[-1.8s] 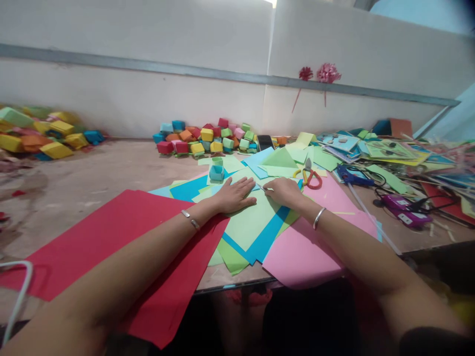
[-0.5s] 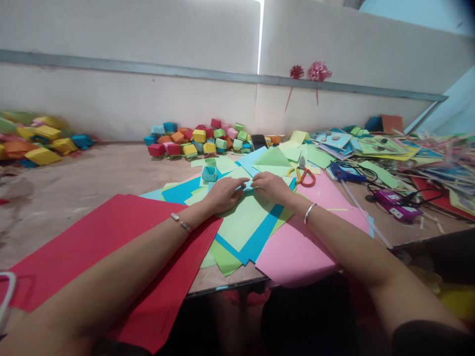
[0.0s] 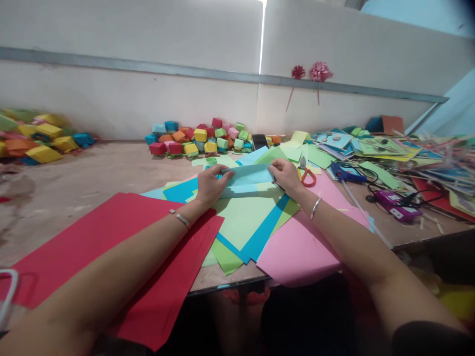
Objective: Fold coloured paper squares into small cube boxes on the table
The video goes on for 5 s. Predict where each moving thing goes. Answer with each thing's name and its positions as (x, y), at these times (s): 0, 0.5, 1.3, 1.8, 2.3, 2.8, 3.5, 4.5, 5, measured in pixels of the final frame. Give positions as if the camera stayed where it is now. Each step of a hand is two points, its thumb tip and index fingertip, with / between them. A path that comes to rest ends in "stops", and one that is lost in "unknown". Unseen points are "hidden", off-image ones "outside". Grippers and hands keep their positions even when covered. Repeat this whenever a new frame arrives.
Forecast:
light blue folded paper strip: (249, 177) (248, 186) (252, 191) stops
left hand: (230, 171)/(229, 173) (237, 181)/(234, 177) (243, 189)/(250, 188) (250, 199)/(251, 192) (244, 189)/(245, 191) (240, 183)/(240, 187) (241, 184)/(239, 189) (241, 190)/(241, 192) (238, 188)/(246, 193)
right hand: (270, 167)/(270, 169) (263, 186)/(265, 186) (269, 189)/(262, 193) (269, 194)/(264, 196) (263, 189)/(264, 193) (265, 184)/(264, 189) (269, 186)/(263, 191) (264, 189)/(264, 190) (264, 190)/(263, 190)

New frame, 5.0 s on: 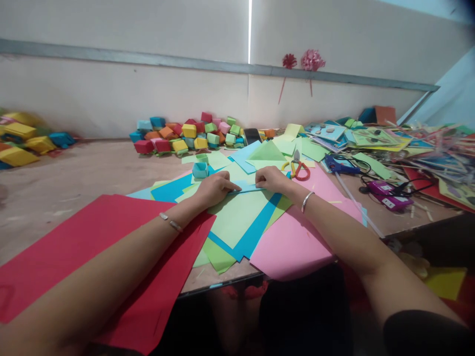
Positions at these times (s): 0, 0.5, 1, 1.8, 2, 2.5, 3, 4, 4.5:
light blue folded paper strip: (246, 187) (249, 188) (255, 186) (256, 186) (256, 186) (256, 186) (242, 187) (235, 185) (235, 186)
left hand: (230, 185)/(239, 189) (235, 194)/(236, 197) (238, 194)/(248, 197) (246, 189)/(263, 191) (249, 189)/(265, 191) (252, 195)/(262, 189) (228, 197)/(225, 202) (217, 184)/(220, 187) (228, 190)/(224, 191)
right hand: (257, 186)/(257, 186) (258, 186)/(258, 186) (264, 183)/(259, 185) (264, 184)/(258, 184) (264, 184)/(258, 185) (265, 184)/(259, 185) (268, 184)/(259, 185) (254, 183)/(248, 182) (249, 186)/(249, 190)

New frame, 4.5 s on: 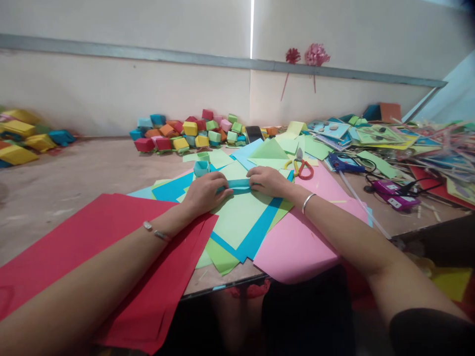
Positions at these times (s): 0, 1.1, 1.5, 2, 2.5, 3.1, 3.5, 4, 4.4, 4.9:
light blue folded paper strip: (237, 185) (241, 184) (241, 184) (241, 185) (239, 188) (240, 195) stops
left hand: (230, 189)/(226, 190) (231, 186)/(226, 191) (231, 186)/(223, 190) (230, 187)/(226, 185) (230, 192)/(233, 181) (235, 198)/(235, 201) (237, 198)/(234, 202) (237, 198)/(236, 204) (233, 193)/(232, 199) (233, 193)/(233, 194)
right hand: (251, 185)/(252, 189) (251, 187)/(258, 189) (252, 187)/(259, 190) (252, 188)/(258, 188) (253, 195)/(248, 183) (253, 201)/(254, 200) (254, 199)/(256, 200) (246, 204)/(247, 203) (258, 195)/(257, 196) (262, 194)/(252, 197)

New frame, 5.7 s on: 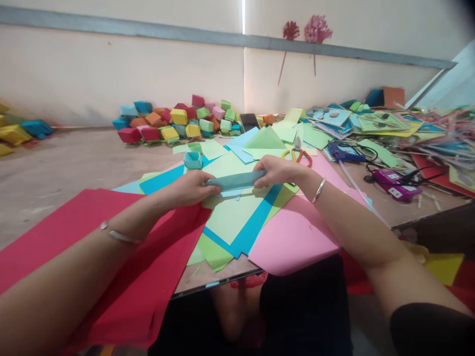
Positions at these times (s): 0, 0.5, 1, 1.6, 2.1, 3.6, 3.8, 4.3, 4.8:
light blue folded paper strip: (235, 180) (232, 185) (235, 187) (235, 183) (232, 184) (233, 201) (237, 192) (240, 190) (241, 189)
light blue flat paper rectangle: (229, 193) (229, 193) (229, 193) (229, 193) (229, 193) (233, 174) stops
left hand: (220, 188)/(213, 196) (219, 194)/(213, 188) (219, 194)/(229, 199) (226, 192)/(226, 201) (216, 200)/(202, 207) (234, 191)/(225, 192) (228, 198)/(230, 201) (224, 190)/(225, 196) (226, 190)/(226, 193)
right hand: (258, 187)/(259, 186) (252, 192)/(252, 186) (250, 191)/(232, 185) (259, 186)/(255, 192) (273, 185)/(265, 191) (246, 185)/(247, 189) (248, 188)/(248, 190) (254, 184)/(256, 189) (255, 187)/(259, 188)

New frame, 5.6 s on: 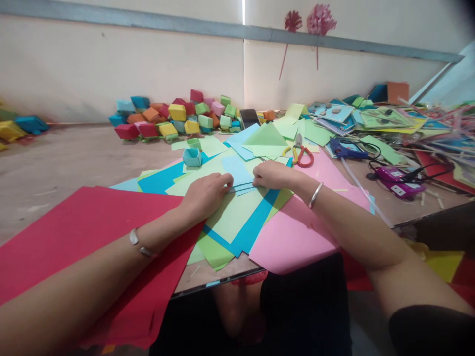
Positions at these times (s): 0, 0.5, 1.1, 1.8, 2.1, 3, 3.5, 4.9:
light blue folded paper strip: (243, 187) (242, 188) (246, 185) (233, 188) (235, 188) (235, 185) (235, 186) (256, 134)
left hand: (225, 187)/(229, 188) (229, 189)/(236, 189) (233, 189)/(242, 192) (202, 185)/(201, 198) (224, 193)/(221, 193) (220, 185)/(227, 182) (227, 183)/(228, 188) (211, 163)/(209, 175)
right hand: (254, 184)/(259, 183) (256, 189)/(254, 196) (272, 184)/(266, 192) (275, 185)/(267, 191) (271, 186)/(264, 189) (253, 180)/(251, 182) (242, 184)/(240, 186) (267, 139)/(269, 145)

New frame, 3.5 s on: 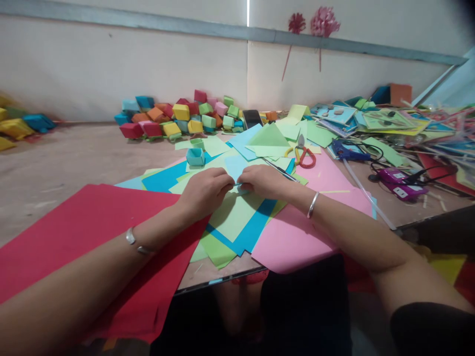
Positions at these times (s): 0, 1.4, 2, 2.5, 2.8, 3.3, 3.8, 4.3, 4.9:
light blue folded paper strip: (237, 185) (259, 134) (212, 157) (211, 151) (215, 154) (219, 153) (224, 145) (227, 142) (230, 142)
left hand: (230, 182)/(231, 187) (215, 162)/(212, 175) (232, 167)/(229, 178) (237, 162)/(232, 175) (237, 162)/(235, 180) (239, 166)/(235, 182) (242, 171)/(237, 182) (240, 170)/(234, 175) (236, 170)/(234, 172)
right hand: (245, 183)/(242, 186) (270, 139)/(272, 145) (237, 177)/(243, 186) (235, 171)/(230, 154) (239, 171)/(234, 175) (237, 174)/(240, 179) (233, 172)/(245, 167) (233, 173)/(241, 173) (236, 170)/(229, 167)

